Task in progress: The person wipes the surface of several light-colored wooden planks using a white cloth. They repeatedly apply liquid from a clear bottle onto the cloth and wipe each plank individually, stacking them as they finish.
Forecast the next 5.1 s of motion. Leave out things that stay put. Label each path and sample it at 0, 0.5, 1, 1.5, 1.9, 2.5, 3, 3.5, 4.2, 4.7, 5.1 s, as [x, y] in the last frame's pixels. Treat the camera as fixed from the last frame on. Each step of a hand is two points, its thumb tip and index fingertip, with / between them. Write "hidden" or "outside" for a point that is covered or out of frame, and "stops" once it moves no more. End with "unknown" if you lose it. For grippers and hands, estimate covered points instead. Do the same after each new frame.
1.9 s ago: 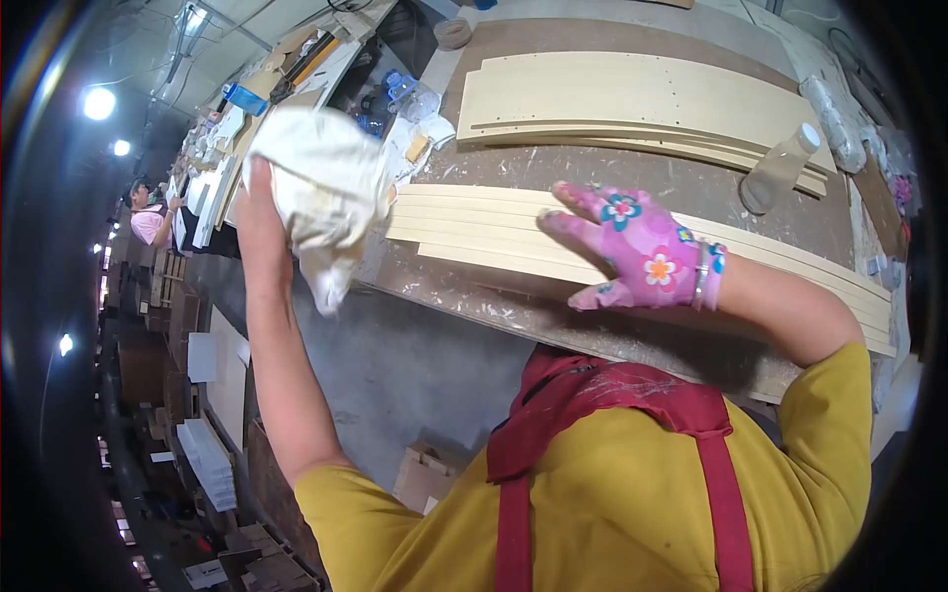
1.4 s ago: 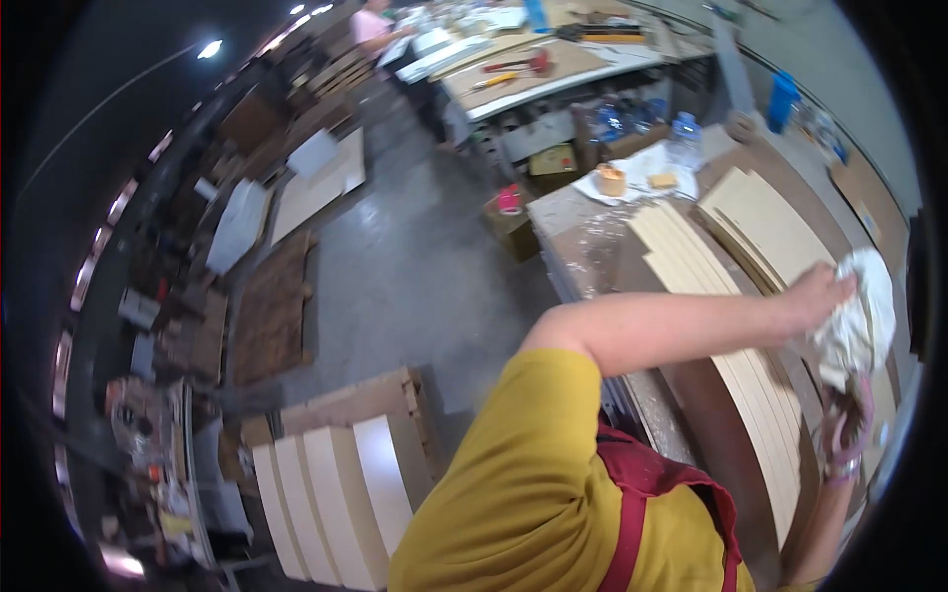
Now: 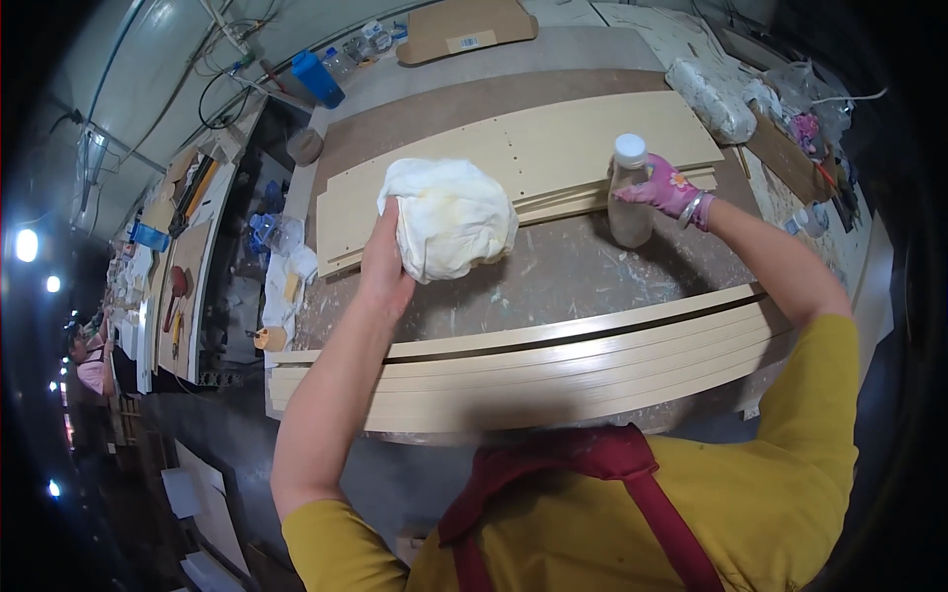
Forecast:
white cloth: [449, 218] [485, 264] [476, 248] [481, 252] [474, 247] [452, 224] [324, 227] [342, 285] [406, 312] [342, 330] [299, 333]
clear bottle with white cap: [630, 192] [565, 155] [576, 118] [565, 119] [564, 166] [608, 199] stops
light wooden plank: [541, 332] [541, 332] [541, 332] [541, 332] [541, 332] [541, 332] [544, 325] [546, 289] [554, 283] [534, 284] [524, 286]
left hand: [390, 197]/[419, 191] [428, 221]/[455, 222] [417, 216]/[448, 215] [423, 216]/[457, 215] [413, 219]/[445, 213] [389, 210]/[418, 193] [257, 234]/[280, 204] [298, 316]/[309, 282] [402, 356]/[406, 345] [353, 363]/[360, 351] [312, 365]/[319, 351]
right hand: [616, 197]/[611, 163] [532, 205]/[511, 180] [542, 175]/[537, 174] [524, 180]/[519, 176] [535, 211]/[513, 185] [620, 204]/[610, 163] [590, 318]/[596, 315] [589, 305]/[551, 275] [593, 302]/[563, 276] [591, 297]/[564, 278] [601, 294]/[564, 278]

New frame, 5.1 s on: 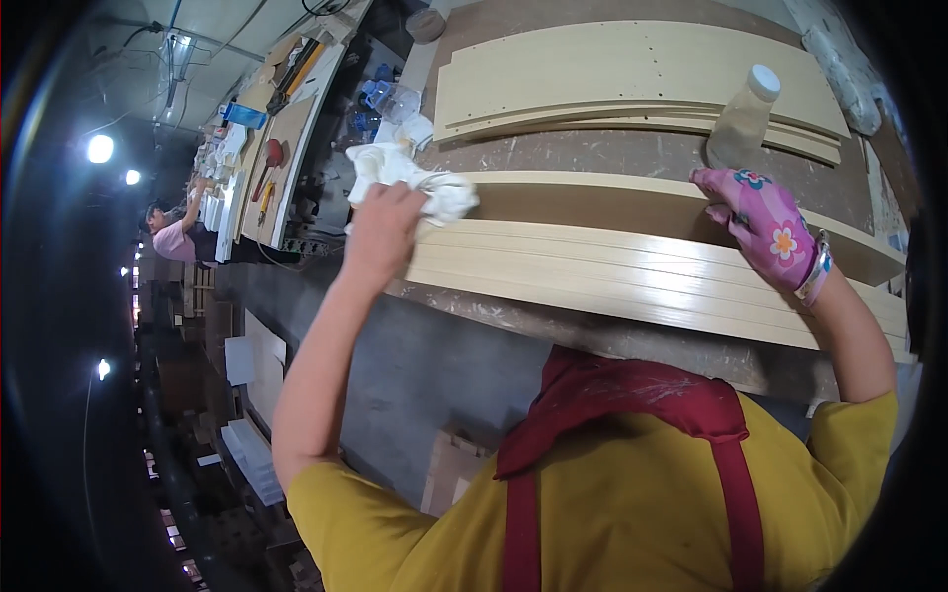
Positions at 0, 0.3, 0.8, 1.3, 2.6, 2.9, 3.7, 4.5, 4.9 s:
white cloth: [407, 182] [395, 185] [366, 183] [406, 189] [373, 205] [380, 200] [374, 203] [382, 208] [385, 190]
left hand: [415, 216]/[426, 203] [393, 220]/[403, 205] [361, 192]/[355, 193] [415, 219]/[417, 208] [414, 221]/[409, 209] [427, 223]/[420, 207] [421, 225]/[415, 208] [425, 222]/[419, 214] [397, 196]/[392, 195]

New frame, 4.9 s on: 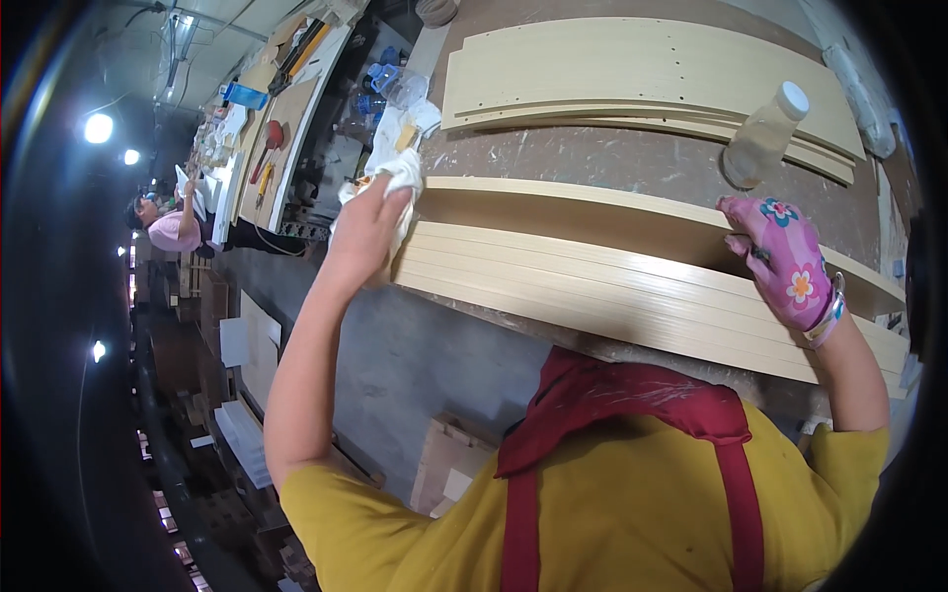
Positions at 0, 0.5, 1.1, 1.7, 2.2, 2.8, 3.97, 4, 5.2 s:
white cloth: [388, 184] [406, 195] [381, 187] [335, 261] [379, 270] [462, 291] [416, 279] [417, 277] [435, 271]
light wooden plank: [659, 204] [668, 208] [660, 202] [641, 218] [626, 223] [622, 219] [635, 204] [638, 205] [679, 171]
left hand: [402, 191]/[396, 189] [443, 215]/[432, 200] [409, 209]/[406, 197] [330, 253]/[314, 236] [400, 274]/[373, 262] [459, 273]/[440, 267] [370, 232]/[380, 221] [370, 232]/[381, 221] [499, 292]/[474, 271]
right hand: [746, 238]/[731, 211] [747, 243]/[733, 216] [741, 241]/[733, 211] [711, 323]/[719, 215] [704, 328]/[696, 226] [685, 360]/[666, 251] [639, 309]/[627, 209] [638, 307]/[625, 209] [666, 267]/[644, 257]

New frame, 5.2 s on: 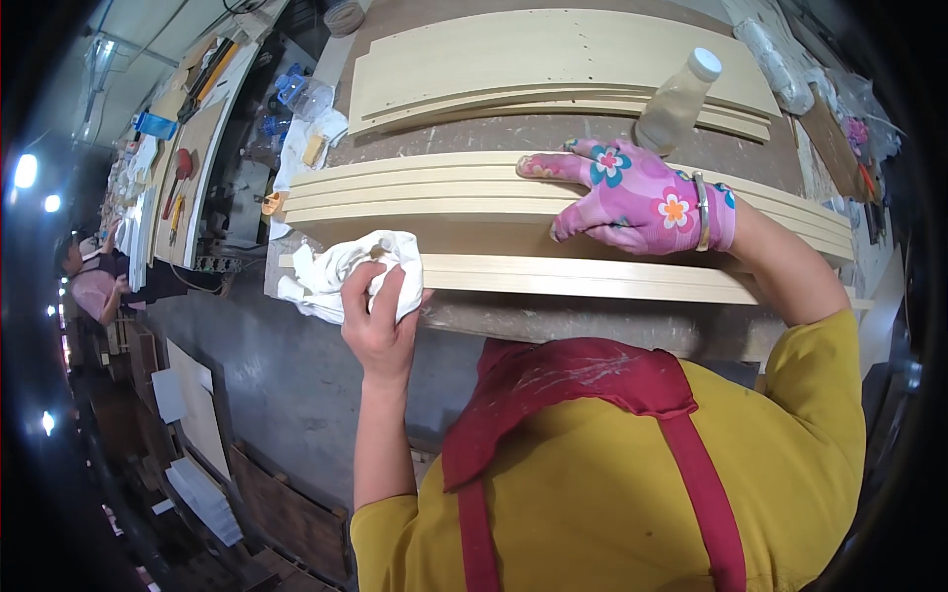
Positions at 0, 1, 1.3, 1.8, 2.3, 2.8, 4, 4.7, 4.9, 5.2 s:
white cloth: [355, 274] [351, 265] [353, 276] [357, 272] [502, 186] [377, 196] [289, 216] [293, 240] [272, 251] [276, 257]
light wooden plank: [563, 266] [563, 266] [573, 267] [569, 218] [576, 229] [572, 238] [561, 231] [558, 236] [558, 238] [554, 245]
left hand: [424, 288]/[396, 267] [393, 285]/[392, 259] [395, 297]/[392, 276] [383, 307]/[387, 278] [548, 246]/[562, 225] [413, 246]/[432, 230] [320, 253]/[327, 234] [311, 244]/[303, 226] [308, 245]/[306, 234] [297, 255]/[287, 249]
right hand: [593, 232]/[569, 225] [573, 262]/[570, 220] [572, 251]/[568, 219] [577, 239]/[554, 205] [573, 246]/[538, 196] [579, 248]/[561, 217] [587, 254]/[572, 222] [589, 262]/[576, 228] stops

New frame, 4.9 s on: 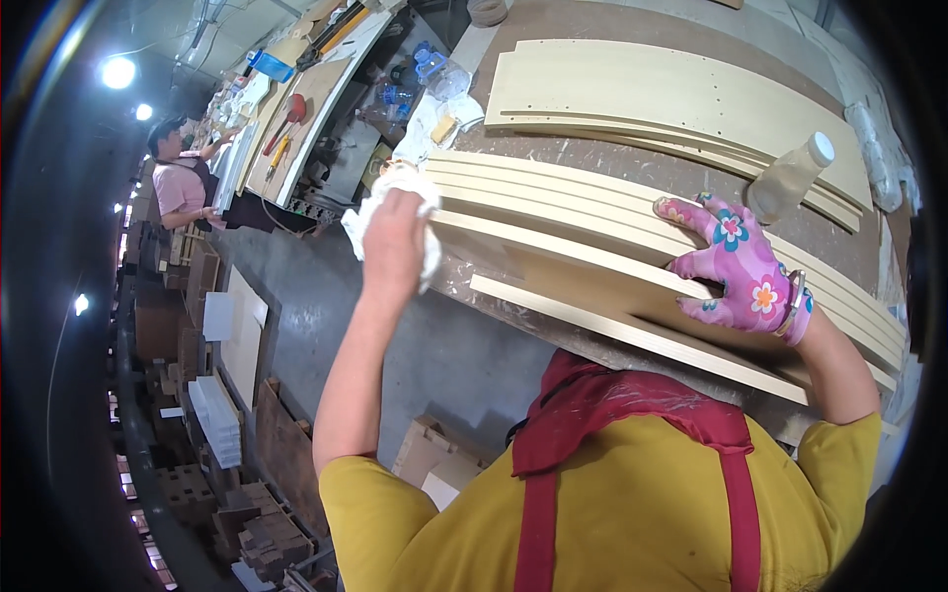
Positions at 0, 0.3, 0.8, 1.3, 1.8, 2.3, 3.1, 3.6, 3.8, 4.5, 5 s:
white cloth: [394, 215] [395, 221] [445, 232] [390, 216] [373, 221] [472, 199] [553, 220] [509, 195] [547, 94] [687, 81] [704, 95]
light wooden plank: [659, 277] [657, 282] [657, 273] [661, 276] [659, 274] [672, 284] [687, 300] [702, 291] [713, 318] [773, 338] [782, 338]
left hand: [431, 219]/[432, 207] [416, 225]/[408, 216] [459, 223]/[452, 213] [429, 234]/[430, 217] [334, 192]/[336, 189] [525, 219]/[517, 204] [586, 270]/[594, 239] [544, 207]/[540, 184] [565, 55]/[553, 29] [682, 117]/[683, 76] [791, 202]/[792, 150]
right hand: [690, 309]/[687, 275] [689, 310]/[685, 278] [690, 305]/[686, 274] [688, 306]/[683, 274] [687, 304]/[683, 273] [684, 303]/[677, 273] [693, 324]/[688, 284] [690, 309]/[687, 280] [685, 314]/[678, 287] [673, 323]/[665, 295] [667, 320]/[659, 295]

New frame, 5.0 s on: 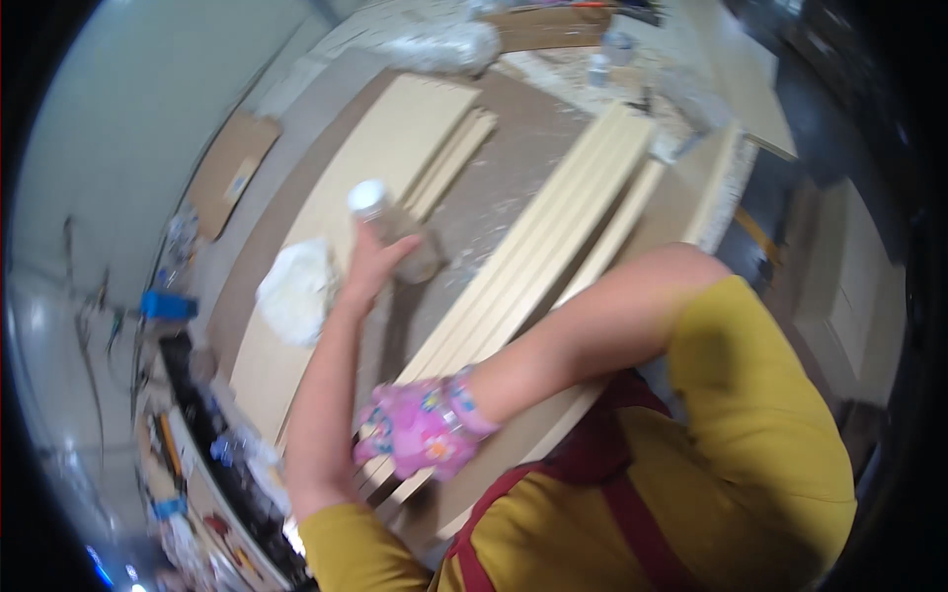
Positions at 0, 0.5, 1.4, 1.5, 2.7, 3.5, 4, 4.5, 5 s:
white cloth: [296, 292] [296, 292] [296, 292] [296, 292] [296, 292] [296, 292] [309, 286] [231, 483] [323, 535]
clear bottle with white cap: [394, 234] [228, 309] [213, 347] [217, 347] [248, 358] [413, 246] [426, 254] stops
light wooden plank: [536, 323] [479, 422] [477, 427] [475, 427] [473, 424] [478, 430] [483, 432] [447, 444] [440, 435]
left hand: [418, 241]/[379, 201] [244, 293]/[225, 275] [237, 328]/[241, 321] [238, 326]/[243, 320] [263, 357]/[253, 334] [432, 245]/[407, 218] [299, 296]/[290, 297] [283, 489]/[249, 469] [367, 527]/[354, 524]
right hand: [444, 473]/[422, 469] [464, 466]/[432, 459] [460, 463]/[432, 457] [456, 464]/[431, 457] [456, 463]/[427, 458] [446, 467]/[425, 461] [447, 462]/[428, 455] [450, 453]/[427, 444] [443, 457]/[421, 440]

